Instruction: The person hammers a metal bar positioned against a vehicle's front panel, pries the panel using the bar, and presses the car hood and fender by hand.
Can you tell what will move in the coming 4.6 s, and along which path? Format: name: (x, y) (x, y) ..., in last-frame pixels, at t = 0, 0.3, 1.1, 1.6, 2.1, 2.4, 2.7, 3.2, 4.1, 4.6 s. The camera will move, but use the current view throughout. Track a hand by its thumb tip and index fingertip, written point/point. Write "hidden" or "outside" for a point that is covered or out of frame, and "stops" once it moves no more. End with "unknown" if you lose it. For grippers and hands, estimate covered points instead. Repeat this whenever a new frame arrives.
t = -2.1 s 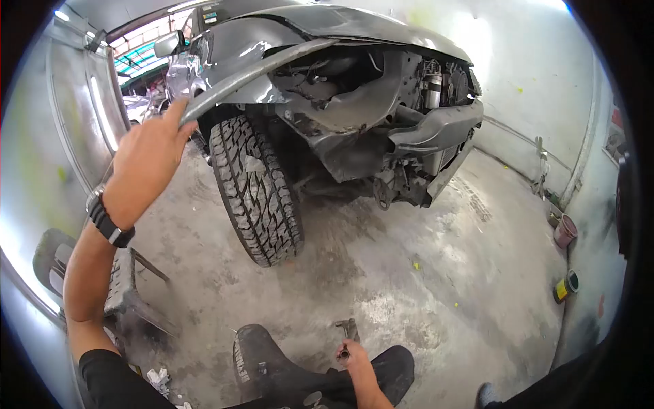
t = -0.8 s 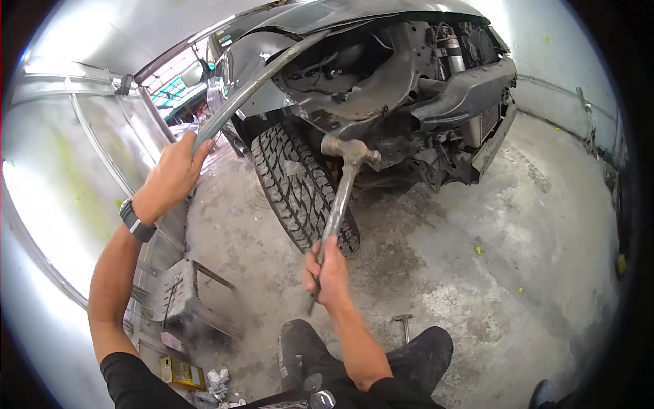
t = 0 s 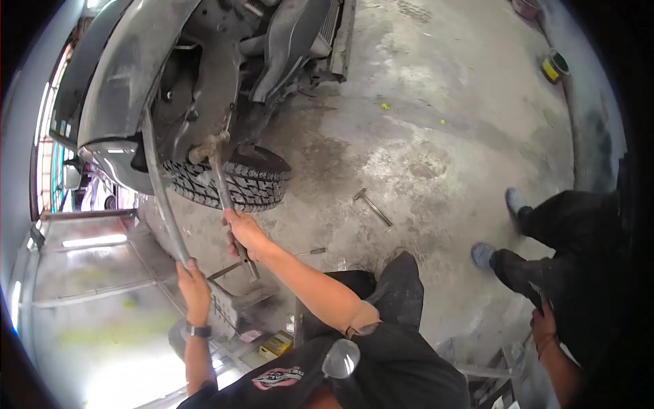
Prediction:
long flat metal pry bar: (160, 199) (169, 194) (166, 194) (157, 190) (175, 181) (154, 195) (150, 197) (156, 192) (166, 187) (169, 192)
large ball-peen hammer: (225, 194) (220, 199) (237, 197) (197, 182) (264, 191) (240, 186) (215, 186) (219, 185) (225, 177) (225, 170)
left hand: (192, 260)/(193, 261) (194, 260)/(190, 259) (187, 248)/(196, 263) (175, 248)/(183, 264) (205, 242)/(216, 258) (174, 262)/(187, 282) (168, 266)/(182, 287) (174, 264)/(189, 281) (188, 253)/(203, 264) (206, 258)/(212, 270)
right hand: (228, 206)/(225, 223) (222, 197)/(221, 223) (239, 203)/(238, 229) (203, 186)/(199, 213) (265, 202)/(259, 226) (245, 196)/(240, 221) (219, 195)/(217, 221) (224, 192)/(219, 218) (229, 186)/(223, 211) (228, 180)/(224, 205)

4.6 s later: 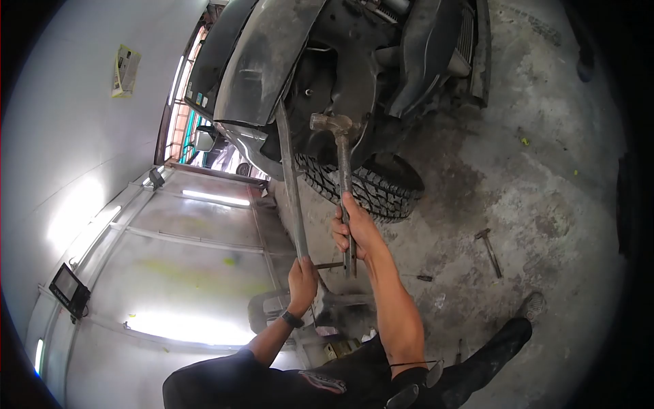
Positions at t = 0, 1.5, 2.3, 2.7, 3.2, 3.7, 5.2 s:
large ball-peen hammer: (346, 182) (421, 228) (359, 200) (343, 188) (414, 230) (390, 200) (346, 195)
left hand: (308, 255)/(310, 266) (295, 247)/(302, 261) (289, 245)/(298, 259) (290, 242)/(300, 258) (293, 243)/(301, 258) (297, 248)/(306, 262) (312, 249)/(323, 264)
right hand: (348, 192)/(338, 215) (426, 229)/(407, 239) (355, 211)/(344, 229) (348, 196)/(335, 217) (415, 222)/(401, 233) (381, 213)/(375, 232) (338, 215)/(344, 226)

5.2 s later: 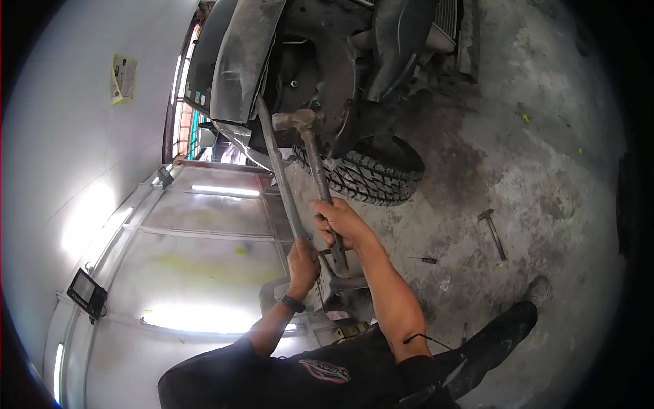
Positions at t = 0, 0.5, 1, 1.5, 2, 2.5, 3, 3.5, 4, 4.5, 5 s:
long flat metal pry bar: (280, 176) (280, 176) (279, 177) (281, 176) (298, 172) (307, 166) (306, 167) (279, 193) (251, 201) (285, 196) (340, 239)
large ball-peen hammer: (322, 184) (442, 224) (378, 183) (553, 307) hidden hidden hidden hidden hidden (481, 375) (467, 264)
left hand: (298, 237)/(311, 250) (298, 237)/(309, 250) (294, 237)/(304, 250) (297, 236)/(307, 256) (307, 235)/(318, 254) (316, 229)/(329, 243) (313, 234)/(328, 248) (275, 259)/(286, 266) (250, 260)/(256, 266) (278, 275)/(285, 281) (299, 298)/(298, 300)
right hand: (315, 203)/(322, 213) (421, 221)/(413, 229) (348, 219)/(355, 231) (529, 334)/(527, 345) unknown

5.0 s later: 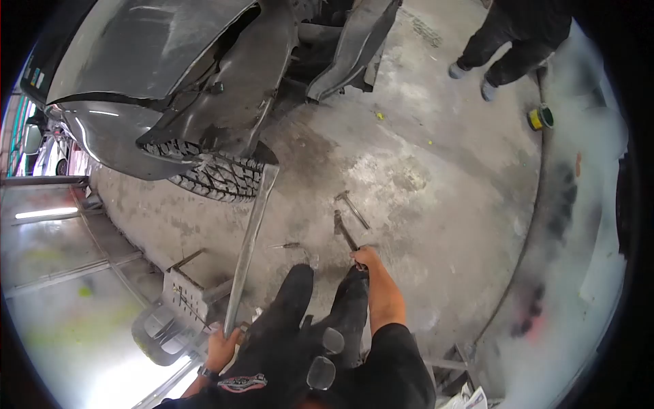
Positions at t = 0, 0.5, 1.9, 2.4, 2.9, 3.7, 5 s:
long flat metal pry bar: (247, 251) (258, 236) (151, 290) (136, 266) (141, 261) (146, 245) (132, 234)
large ball-peen hammer: (348, 239) (369, 198) stops
left hand: (239, 332)/(232, 334) (256, 323)/(253, 330) (146, 252)/(168, 250) (133, 221)/(155, 224) (133, 210)/(155, 216) (130, 206)/(149, 212) (129, 215)/(144, 222)
right hand: (352, 254)/(357, 263) (380, 224)/(386, 223) (143, 327)/(155, 331) (123, 290)/(133, 291) (128, 280)/(136, 271) (147, 285)/(159, 286) (131, 286)/(140, 290)

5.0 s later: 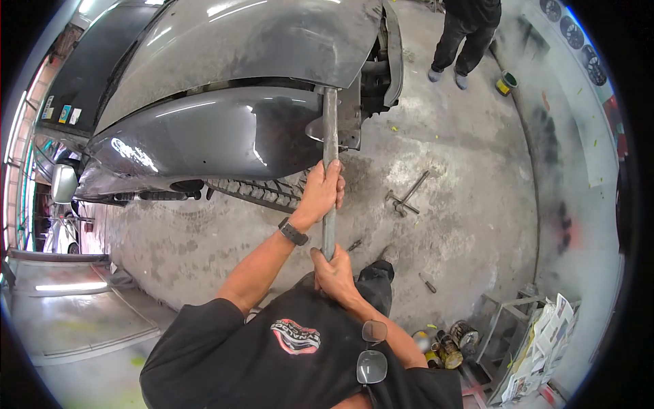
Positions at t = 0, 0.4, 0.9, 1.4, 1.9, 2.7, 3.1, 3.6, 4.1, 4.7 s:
long flat metal pry bar: (330, 184) (358, 182) (381, 168) (400, 156) (382, 170) (368, 159) (375, 153) (370, 152) (359, 149) (359, 149)
left hand: (337, 161)/(340, 171) (323, 140)/(341, 141) (311, 109)/(327, 106) (311, 107)/(328, 107) (311, 107)/(324, 109) (311, 107)/(323, 107) (311, 107)/(324, 108) (343, 107)/(342, 106) (342, 73)/(324, 34) (352, 74)/(332, 32)
right hand: (314, 250)/(320, 255) (358, 250)/(360, 251) (399, 223)/(402, 226) (412, 235)/(413, 236) (400, 248)/(402, 248) (386, 222)/(388, 221) (391, 213)/(394, 214) (389, 204)/(396, 208) (382, 200)/(384, 199) (382, 198)/(384, 198)

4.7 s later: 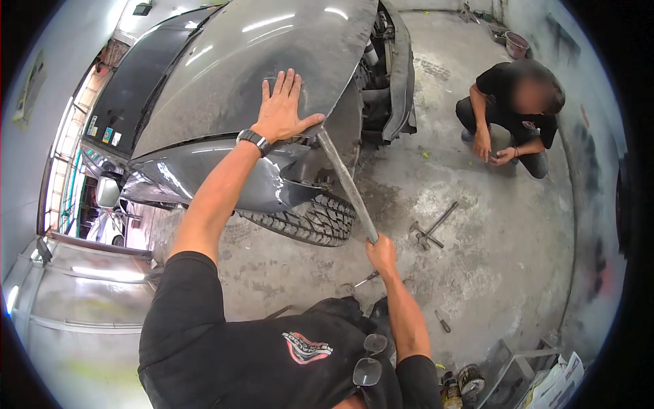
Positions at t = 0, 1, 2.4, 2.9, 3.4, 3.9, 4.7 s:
long flat metal pry bar: (349, 188) (354, 188) (359, 187) stops
left hand: (319, 118)/(296, 76) (295, 89)/(265, 59) (291, 81)/(253, 61) unknown

